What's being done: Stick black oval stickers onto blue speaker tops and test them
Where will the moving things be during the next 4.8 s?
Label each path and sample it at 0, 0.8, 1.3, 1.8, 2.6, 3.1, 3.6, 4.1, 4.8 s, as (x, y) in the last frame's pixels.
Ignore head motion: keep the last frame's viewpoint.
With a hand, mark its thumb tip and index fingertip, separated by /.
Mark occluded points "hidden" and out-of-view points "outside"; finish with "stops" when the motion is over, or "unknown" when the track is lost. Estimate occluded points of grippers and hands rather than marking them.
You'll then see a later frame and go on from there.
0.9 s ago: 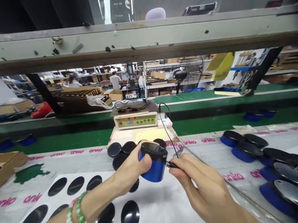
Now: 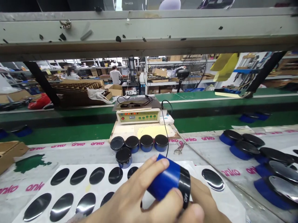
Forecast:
black test cable with plug: (167, 138) (171, 142) (196, 137) (199, 142) stops
blue speaker with black top: (170, 181) (166, 176) (157, 164) (155, 165) (155, 165) (155, 165) (155, 165) (155, 165) (152, 165)
blue speaker with black top: (117, 144) (117, 144) (117, 144) (116, 142) (109, 140) (89, 149) (55, 147) (68, 174) (72, 168)
blue speaker with black top: (146, 143) (146, 143) (146, 143) (141, 142) (137, 136) (151, 132) (98, 170) (97, 162) (96, 154)
left hand: (173, 204)/(193, 207) (167, 191)/(180, 178) (159, 176)/(159, 154) (118, 149)/(120, 133) (115, 143)/(108, 129) (85, 140)/(101, 140) (42, 142)/(63, 136) (84, 169)/(79, 155) (79, 165)/(68, 153)
right hand: (177, 184)/(164, 175) (176, 190)/(172, 192) (208, 137)/(216, 144) (141, 148)/(138, 137) (145, 133)/(140, 129) (157, 124)/(147, 121) (95, 176)/(87, 166) (66, 162)/(61, 152) (138, 173)/(137, 158)

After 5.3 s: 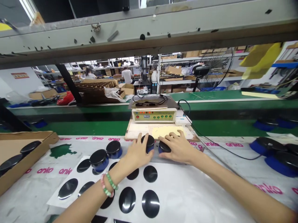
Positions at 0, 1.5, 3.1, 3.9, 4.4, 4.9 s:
black test cable with plug: (226, 149) (226, 149) (226, 149) (226, 146) (226, 143) (194, 137)
blue speaker with black top: (165, 147) (191, 152) stops
blue speaker with black top: (114, 149) (121, 147) (136, 143) (118, 143) stops
blue speaker with black top: (148, 143) (161, 150) stops
blue speaker with black top: hidden hidden outside outside (178, 150) (167, 161)
white sheet of black oval stickers: (154, 191) (162, 200) stops
left hand: (154, 149)/(149, 133) (126, 150)/(120, 140) (139, 144)/(138, 137) outside (183, 127)/(196, 143) (178, 156)/(171, 144)
right hand: (158, 153)/(159, 139) outside/(165, 209) (257, 143)/(263, 139) unknown

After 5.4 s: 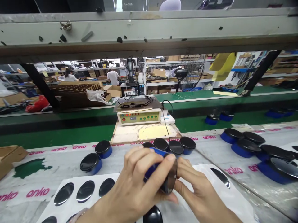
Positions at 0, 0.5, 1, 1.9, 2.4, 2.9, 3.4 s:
black test cable with plug: (168, 133) (169, 138) (170, 139) (200, 154) (185, 128) (175, 118) (171, 128)
blue speaker with black top: (162, 170) (164, 182) (166, 182) (134, 156) (169, 159) (168, 162) (168, 162)
blue speaker with black top: (212, 119) (212, 119) (212, 119) (212, 119) (205, 117) (156, 148) (144, 162)
left hand: (177, 193)/(170, 160) (166, 194)/(158, 214) (160, 190)/(171, 204) (147, 165)/(145, 146) (172, 169)/(172, 142) (148, 133)/(163, 133) (141, 155)/(151, 147)
right hand: (172, 177)/(168, 181) (175, 184)/(174, 194) (179, 186)/(179, 199) (208, 171)/(203, 174) (200, 110)/(203, 109) (180, 130)/(182, 140) (170, 159)/(177, 172)

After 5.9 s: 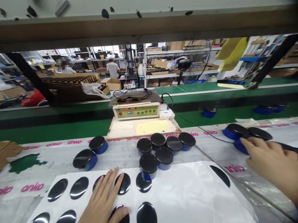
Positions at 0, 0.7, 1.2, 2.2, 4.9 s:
black test cable with plug: (205, 131) (210, 134) (213, 137) stops
blue speaker with black top: (144, 147) (144, 147) (143, 146) (110, 158) (98, 165)
blue speaker with black top: (187, 141) (195, 140) (195, 154) stops
blue speaker with black top: (149, 166) (149, 166) (149, 166) (149, 166) (154, 147)
left hand: (124, 201)/(123, 174) (118, 203)/(122, 178) (158, 161)/(159, 146) (108, 164)/(106, 149) (139, 204)/(142, 176)
right hand: (244, 146)/(235, 141) (194, 146)/(184, 136) (176, 145)/(164, 133) (124, 155)/(116, 144) (146, 144)/(145, 137)

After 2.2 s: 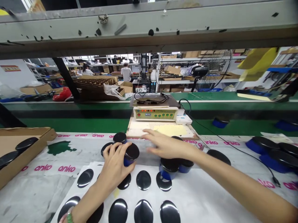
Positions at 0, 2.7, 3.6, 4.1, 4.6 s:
blue speaker with black top: (131, 153) (122, 157) stops
blue speaker with black top: (169, 168) (182, 146) (145, 152) (145, 152) (154, 205)
black oval sticker: hidden hidden (168, 221) (174, 208) (181, 194)
left hand: (131, 158)/(130, 144) (163, 198)/(165, 174) (141, 197)/(144, 175) (145, 170)/(146, 156) (156, 222)/(145, 179)
right hand: (149, 151)/(140, 140) (175, 142)/(172, 136) (163, 222)/(160, 219) unknown

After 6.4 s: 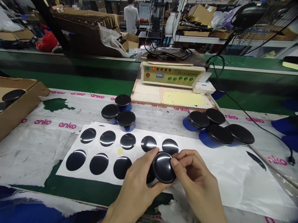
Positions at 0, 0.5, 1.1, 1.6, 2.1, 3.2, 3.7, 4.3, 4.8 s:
blue speaker with black top: (123, 103) (123, 103) (123, 103) (123, 103) (123, 103) (123, 103) (123, 103) (123, 103) (130, 100)
blue speaker with black top: (126, 121) (126, 121) (126, 121) (147, 157) (156, 158) (157, 158) (158, 157) (114, 73) (109, 78)
blue speaker with black top: (162, 167) (167, 168) (107, 71) (99, 77) stops
black oval sticker: (164, 167) (166, 165) (131, 118) (98, 73) stops
black oval sticker: (170, 147) (170, 147) (170, 150) (172, 152) (196, 164) (158, 157) (159, 157) (130, 109) (108, 74)
left hand: (166, 179)/(158, 150) (161, 179)/(180, 166) (123, 89)/(120, 80) (153, 159)/(141, 140) (163, 171)/(146, 135) (163, 168)/(149, 137) (160, 166)/(164, 144) (124, 74)/(118, 69) (135, 110)/(134, 91)
right hand: (175, 158)/(178, 171) (184, 153)/(181, 148) (186, 155)/(165, 154) (181, 151)/(167, 155) (204, 155)/(209, 161) (167, 149)/(170, 160) (175, 147)/(182, 151) (161, 182)/(152, 174) (158, 152)/(144, 152)

